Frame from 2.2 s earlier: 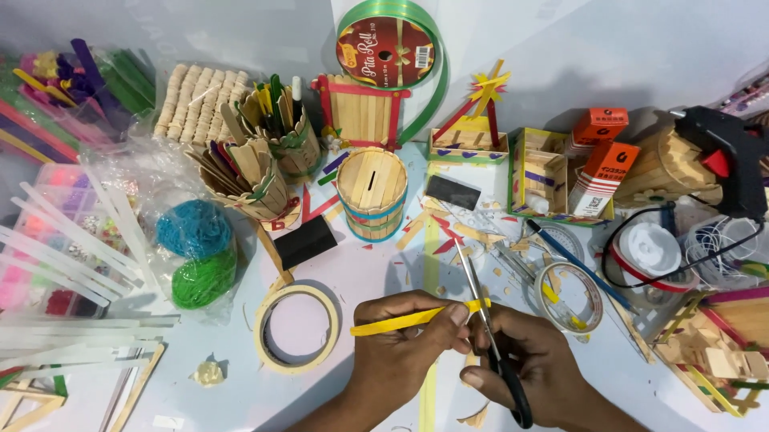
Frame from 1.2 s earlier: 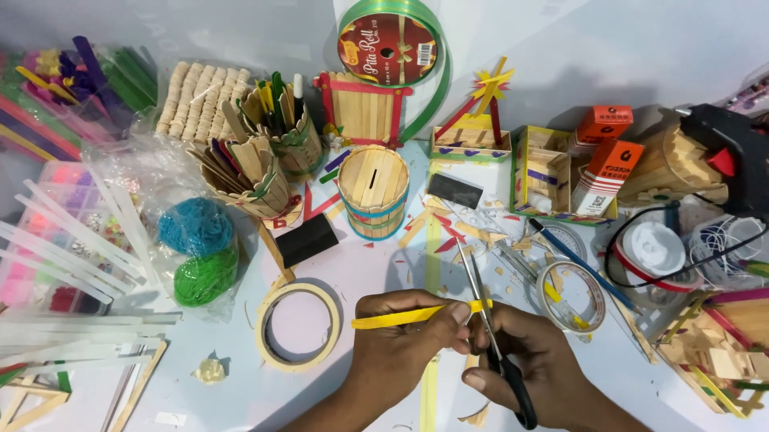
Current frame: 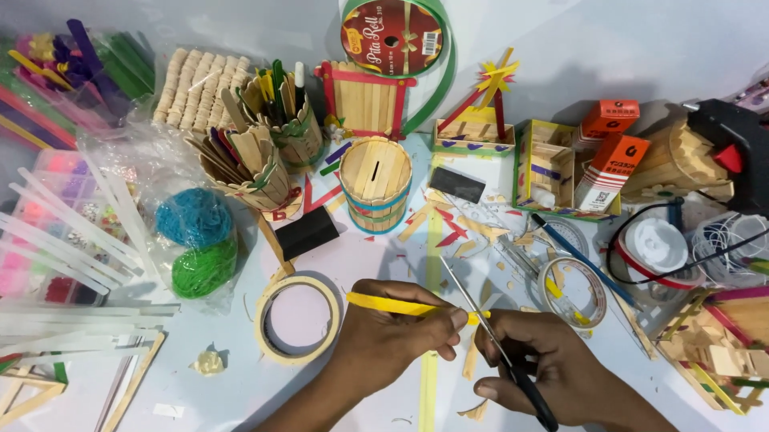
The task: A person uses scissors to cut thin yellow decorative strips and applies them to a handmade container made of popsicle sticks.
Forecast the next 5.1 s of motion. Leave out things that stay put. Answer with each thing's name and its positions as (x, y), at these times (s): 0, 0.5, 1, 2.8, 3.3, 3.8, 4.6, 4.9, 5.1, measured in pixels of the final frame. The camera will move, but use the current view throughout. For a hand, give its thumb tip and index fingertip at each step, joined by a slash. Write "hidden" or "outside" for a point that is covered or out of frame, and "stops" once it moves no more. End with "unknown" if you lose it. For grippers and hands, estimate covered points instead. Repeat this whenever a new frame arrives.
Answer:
black-handled scissors: (500, 348) (501, 330) (487, 326) (563, 254) (537, 267) (522, 273) (517, 278) stops
yellow popsicle stick: (412, 308) (405, 309) (375, 285) hidden (330, 193) (322, 205) stops
left hand: (462, 314)/(459, 327) (459, 325)/(451, 339) (432, 284)/(438, 284) (392, 296)/(423, 271) (276, 232)/(269, 190) (201, 28)/(221, 26) (224, 55)/(254, 66) (229, 52)/(253, 51) (221, 45)/(253, 47)
right hand: (475, 384)/(503, 367) (477, 364)/(497, 348) (467, 364)/(460, 312) (539, 300)/(527, 283) (507, 306)/(510, 281) (502, 312)/(500, 283) (498, 314)/(494, 285) stops

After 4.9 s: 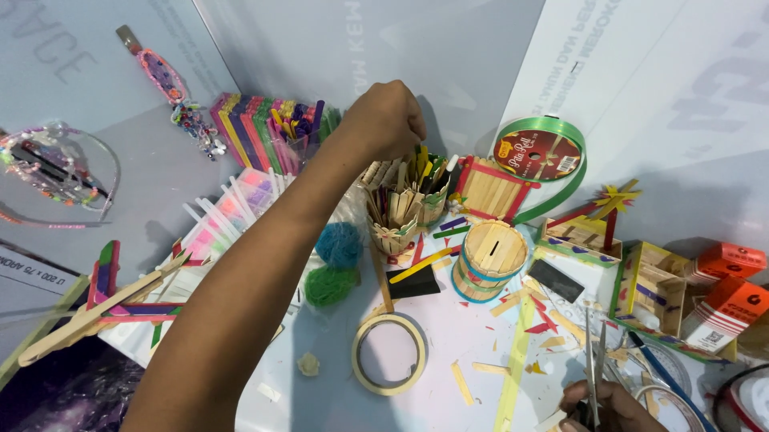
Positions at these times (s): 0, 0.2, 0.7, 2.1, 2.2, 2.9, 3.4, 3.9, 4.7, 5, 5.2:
black-handled scissors: (594, 396) (592, 397) (589, 397) (584, 393) (584, 395) (583, 391) (662, 356) (655, 353) (623, 380) (583, 400) (576, 399)
yellow popsicle stick: (422, 161) (422, 161) (423, 165) (426, 167) (428, 154) (457, 147) (555, 303) (537, 329) (540, 386) stops
left hand: (408, 142)/(424, 144) (405, 137)/(425, 142) (401, 142)/(429, 153) (426, 145)/(426, 156) (429, 121)/(426, 129) (438, 101)/(425, 109) (497, 260)/(490, 262) (482, 300)/(479, 301) (566, 365)/(570, 355) (564, 367)/(575, 342) (562, 368)/(578, 343)
right hand: (567, 429)/(567, 396) (566, 430)/(568, 397) (561, 428)/(563, 396) (556, 426)/(559, 397) (557, 427)/(558, 396) (553, 416)/(562, 401) (608, 363)/(615, 345) (607, 355)/(614, 347) (575, 391)/(587, 375) (549, 419)/(563, 406) (540, 419)/(561, 409)

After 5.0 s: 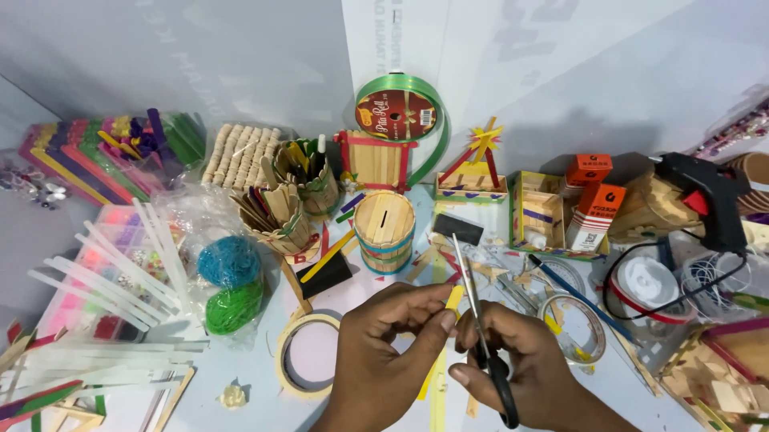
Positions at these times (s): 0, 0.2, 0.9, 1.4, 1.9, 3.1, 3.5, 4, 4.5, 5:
yellow popsicle stick: (440, 342) (440, 343) (443, 343) (445, 343) (453, 345) (456, 356) (454, 358) (453, 359) (449, 359) (446, 360)
left hand: (450, 317)/(454, 289) (449, 318)/(457, 290) (452, 319)/(457, 287) (453, 319)/(458, 287) (459, 322)/(459, 291) (465, 330)/(468, 303) (462, 331)/(468, 305) stops
right hand: (455, 366)/(468, 348) (449, 369)/(467, 352) (447, 361)/(468, 348) (447, 360)/(470, 349) (447, 355)/(470, 351) (454, 364)/(481, 357) (458, 371)/(480, 357) (459, 372)/(485, 357) (461, 373)/(487, 356) (465, 376)/(491, 358)

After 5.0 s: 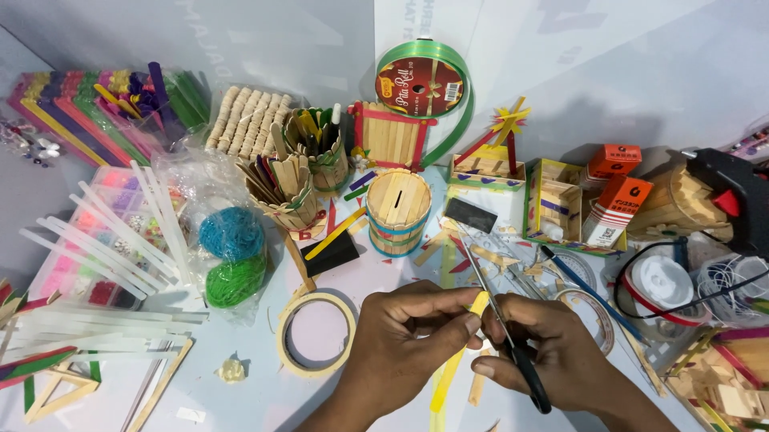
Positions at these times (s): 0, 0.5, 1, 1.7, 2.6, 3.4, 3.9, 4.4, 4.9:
black-handled scissors: (505, 329) (522, 300) (511, 300) (506, 301) (535, 283) (528, 346) (537, 307) (499, 343) (494, 344)
yellow popsicle stick: (460, 348) (456, 344) (465, 339) (470, 351) (477, 333) (478, 322) (449, 290) (423, 267) (426, 267)
left hand: (475, 322)/(482, 296) (473, 317)/(477, 298) (477, 312)/(476, 302) (465, 304)/(461, 316) (487, 318)/(496, 334) (476, 303)/(487, 337) (475, 306)/(478, 316) (449, 289)/(454, 290) (453, 291)/(455, 289)
right hand: (477, 365)/(504, 348) (489, 324)/(493, 312) (477, 321)/(489, 302) (475, 324)/(490, 304) (499, 303)/(512, 281) (491, 344)/(509, 320) (502, 327)/(510, 300) (475, 374)/(482, 354) (467, 374)/(475, 353)

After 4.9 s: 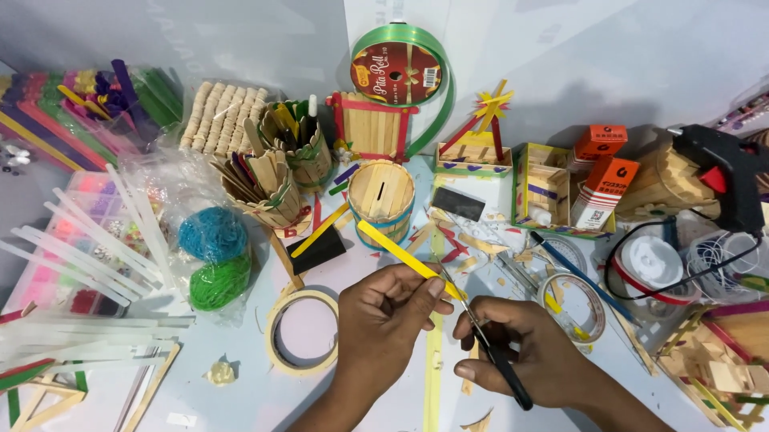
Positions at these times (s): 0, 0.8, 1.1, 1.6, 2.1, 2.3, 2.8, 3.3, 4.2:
yellow popsicle stick: (411, 260) (411, 252) (425, 251) (435, 240) (440, 240) (440, 240) (439, 241) (439, 242) (435, 248)
left hand: (438, 284)/(442, 281) (432, 281)/(430, 248) (438, 285)/(425, 236) (448, 296)/(416, 232) (451, 300)/(410, 229) (451, 300)/(413, 232) (450, 302)/(416, 235) (449, 302)/(419, 239) (442, 302)/(444, 310)
right hand: (456, 366)/(465, 345) (459, 368)/(465, 348) (453, 371)/(462, 350) (451, 367)/(458, 347) (453, 371)/(462, 349) (452, 371)/(466, 352) (451, 371)/(472, 354) (452, 371)/(477, 357) (449, 373)/(465, 355)

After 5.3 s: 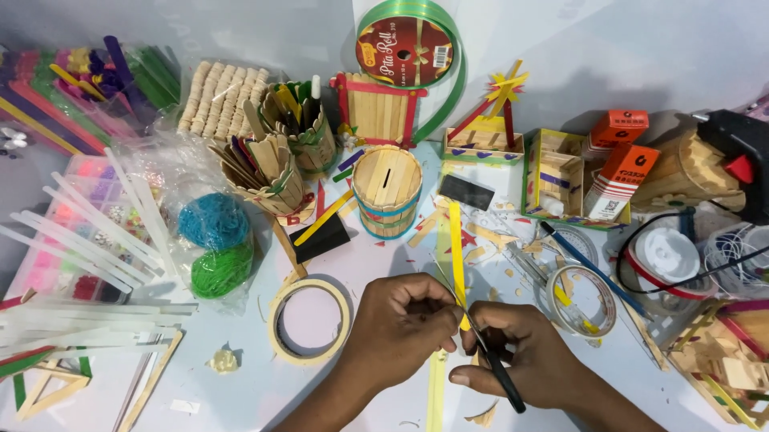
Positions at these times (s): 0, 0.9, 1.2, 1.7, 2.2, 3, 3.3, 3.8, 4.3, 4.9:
black-handled scissors: (478, 336) (485, 309) (491, 308) (474, 307) (485, 324) stops
yellow popsicle stick: (458, 262) (400, 240) (400, 240) (400, 240) (400, 240) (407, 235) (411, 233) (476, 257) (495, 275) (493, 290)
small yellow stick sliver: hidden (459, 301) (445, 290) (466, 302) (478, 301) (485, 283) (487, 282) (485, 282) (497, 279) (496, 288)
left hand: (458, 310)/(458, 317) (454, 300)/(451, 308) (443, 290)/(436, 296) (461, 306)/(460, 304) (472, 311)/(474, 305) (385, 256)/(379, 246) (378, 255)/(382, 263) (448, 283)/(460, 265) (471, 302)/(482, 291) (473, 309)/(485, 297)
right hand: (452, 376)/(476, 355) (463, 349)/(484, 313) (481, 349)/(501, 315) (480, 359)/(496, 323) (484, 316)/(478, 310) (503, 286)/(494, 279) (502, 284)/(498, 277) (501, 287)/(498, 276) (505, 285)/(501, 277) (508, 288)/(502, 278)

